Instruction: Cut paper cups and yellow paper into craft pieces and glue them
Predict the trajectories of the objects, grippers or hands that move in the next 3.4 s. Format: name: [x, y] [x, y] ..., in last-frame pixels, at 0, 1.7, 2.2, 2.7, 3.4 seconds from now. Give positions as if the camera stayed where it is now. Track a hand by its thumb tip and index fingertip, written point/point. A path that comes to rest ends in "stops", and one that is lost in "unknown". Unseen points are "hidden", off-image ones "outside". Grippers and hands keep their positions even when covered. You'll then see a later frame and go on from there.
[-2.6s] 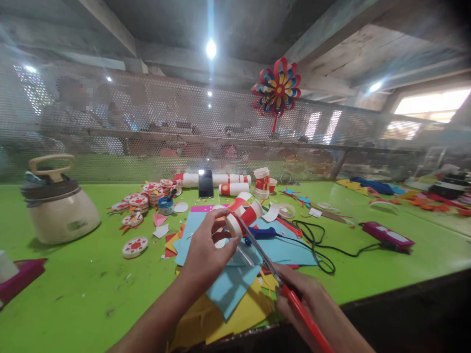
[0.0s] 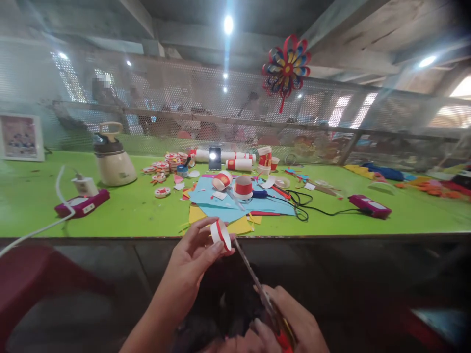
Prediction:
red and white paper cup base: [221, 235] [226, 239] stops
left hand: [223, 241]/[218, 221] [228, 243]/[223, 227] [234, 252]/[226, 225] [228, 242]/[228, 229] [228, 239]/[231, 231]

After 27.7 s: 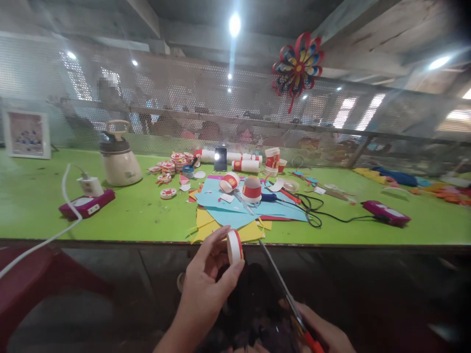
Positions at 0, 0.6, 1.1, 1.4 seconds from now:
red-handled scissors: hidden hidden [313, 293] [315, 252]
red and white paper cup base: [234, 248] [231, 249] [230, 239] [232, 240]
left hand: [242, 258]/[230, 230] [223, 238]/[234, 225] [239, 250]/[232, 221] [239, 251]/[231, 229]

